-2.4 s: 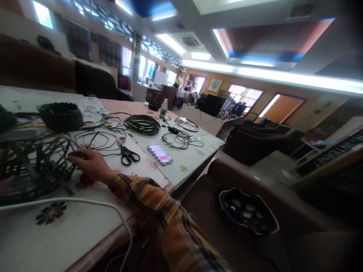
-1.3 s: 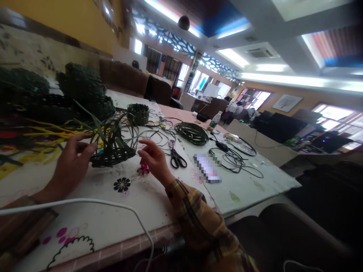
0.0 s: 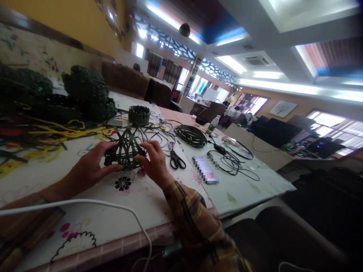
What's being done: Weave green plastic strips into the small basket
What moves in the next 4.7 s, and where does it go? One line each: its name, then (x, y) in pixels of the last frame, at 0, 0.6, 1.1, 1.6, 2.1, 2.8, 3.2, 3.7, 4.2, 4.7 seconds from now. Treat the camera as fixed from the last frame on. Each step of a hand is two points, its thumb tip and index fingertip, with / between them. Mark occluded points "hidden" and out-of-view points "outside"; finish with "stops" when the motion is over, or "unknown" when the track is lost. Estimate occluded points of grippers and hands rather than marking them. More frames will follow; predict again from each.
unfinished green woven basket: (125, 150) (125, 156) (124, 158) (122, 159) (120, 160) (120, 160) (118, 158) (119, 157) (125, 152) (124, 153)
left hand: (121, 166)/(117, 144) (118, 164)/(119, 145) (120, 153)/(121, 155) (114, 153)/(111, 152) (118, 151)/(117, 155) (121, 158)/(117, 158) (119, 156)/(115, 157) (121, 154)/(118, 154) (122, 160)/(119, 148) (124, 158)/(122, 148)
right hand: (133, 155)/(138, 146) (142, 150)/(137, 149) (134, 155)/(133, 154) (135, 155)/(134, 156) (133, 157)/(132, 157) (133, 159)/(136, 151) (124, 170)/(124, 152) (123, 165)/(125, 156) (130, 160)/(133, 151) (128, 158)/(132, 149)

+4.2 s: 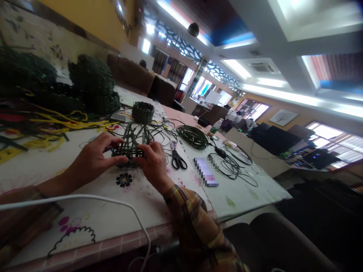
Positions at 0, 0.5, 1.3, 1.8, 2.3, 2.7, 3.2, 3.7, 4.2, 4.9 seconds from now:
left hand: (127, 155)/(123, 143) (129, 154)/(126, 144) (121, 153)/(122, 143) (129, 154)/(126, 144) (125, 153)/(123, 140) (122, 152)/(123, 144) (122, 151)/(123, 144) (122, 151)/(125, 142) (122, 152)/(127, 143) (133, 151)/(133, 150)
right hand: (133, 156)/(137, 147) (131, 154)/(136, 146) (143, 151)/(141, 151) (136, 154)/(132, 155) (134, 156)/(130, 156) (135, 155)/(131, 156) (138, 154)/(135, 154) (139, 154)/(136, 154) (139, 155)/(135, 155) (149, 150)/(150, 154)

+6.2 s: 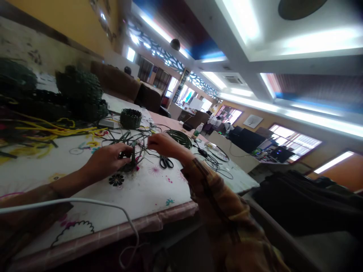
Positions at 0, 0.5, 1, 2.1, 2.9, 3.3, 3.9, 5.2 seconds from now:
unfinished green woven basket: (125, 155) (123, 155) (124, 153) (123, 154) (122, 153) (122, 152) (119, 151) (113, 153)
left hand: (130, 159)/(132, 153) (128, 157)/(128, 150) (126, 154)/(125, 149) (125, 152)/(118, 152) (124, 149)/(115, 151) (124, 150)/(116, 153) (110, 146)/(100, 139) (118, 144)/(119, 146)
right hand: (148, 146)/(151, 149) (146, 152)/(149, 154) (138, 152)/(141, 156) (129, 156)/(127, 157) (128, 155)/(126, 155) (125, 155)/(122, 151) (123, 149)/(119, 147) (120, 154)/(126, 157)

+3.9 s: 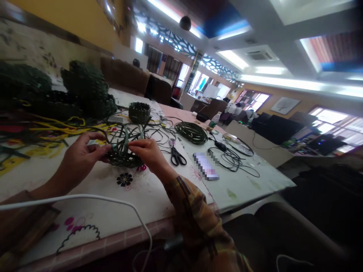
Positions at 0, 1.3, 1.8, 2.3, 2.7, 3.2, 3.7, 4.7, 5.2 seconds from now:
unfinished green woven basket: (124, 150) (116, 152) (133, 150) (136, 159) (136, 153) (138, 152) (138, 151) (135, 150) (135, 149)
left hand: (111, 145)/(104, 137) (120, 143)/(122, 144) (91, 146)/(90, 145) (122, 170)/(123, 150) (123, 164)/(118, 160) (121, 162)/(122, 162) (122, 163)/(123, 164) (117, 162)/(118, 165) (120, 162)/(121, 163)
right hand: (127, 147)/(123, 145) (124, 153)/(131, 156) (149, 156)/(154, 162) (151, 164)/(151, 166) (151, 162)/(154, 164) (146, 169)/(145, 162) (149, 171)/(136, 165) (140, 175)/(131, 170) (135, 168)/(133, 164)

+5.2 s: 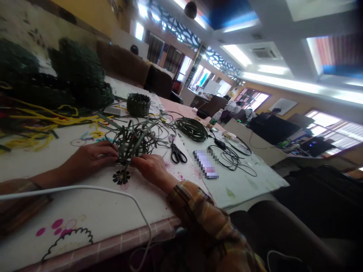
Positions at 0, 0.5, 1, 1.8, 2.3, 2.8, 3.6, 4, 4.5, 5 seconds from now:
unfinished green woven basket: (133, 145) (122, 148) (123, 148) (125, 147) (124, 146) (131, 147) (139, 153) (140, 154) (131, 145) (131, 141)
left hand: (116, 159)/(117, 159) (107, 141)/(109, 143) (107, 147)/(111, 149) (109, 150)/(112, 140) (108, 150)/(109, 140) (111, 151)/(114, 144) (117, 154)/(120, 145) (115, 155)/(120, 143) (116, 160)/(118, 140) (114, 152)/(112, 140)
right hand: (132, 165)/(130, 161) (132, 165)/(130, 166) (136, 165)/(131, 167) (139, 160)/(138, 163) (139, 160)/(136, 162) (150, 156)/(147, 157) (157, 158)/(155, 157) (156, 159)/(154, 159) (151, 154)/(151, 153) (153, 150)/(152, 146)

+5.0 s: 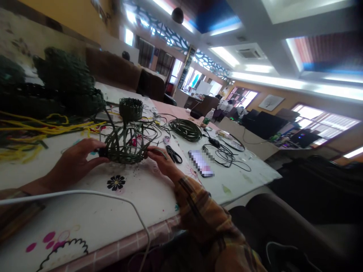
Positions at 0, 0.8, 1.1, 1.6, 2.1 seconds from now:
left hand: (108, 158)/(105, 146) (111, 155)/(111, 144) (111, 157)/(110, 145) (113, 160)/(112, 147) (114, 161)/(114, 150)
right hand: (147, 154)/(146, 150) (140, 158)/(139, 149) (137, 159)/(137, 150) (138, 156)/(139, 158) (130, 163)/(134, 154)

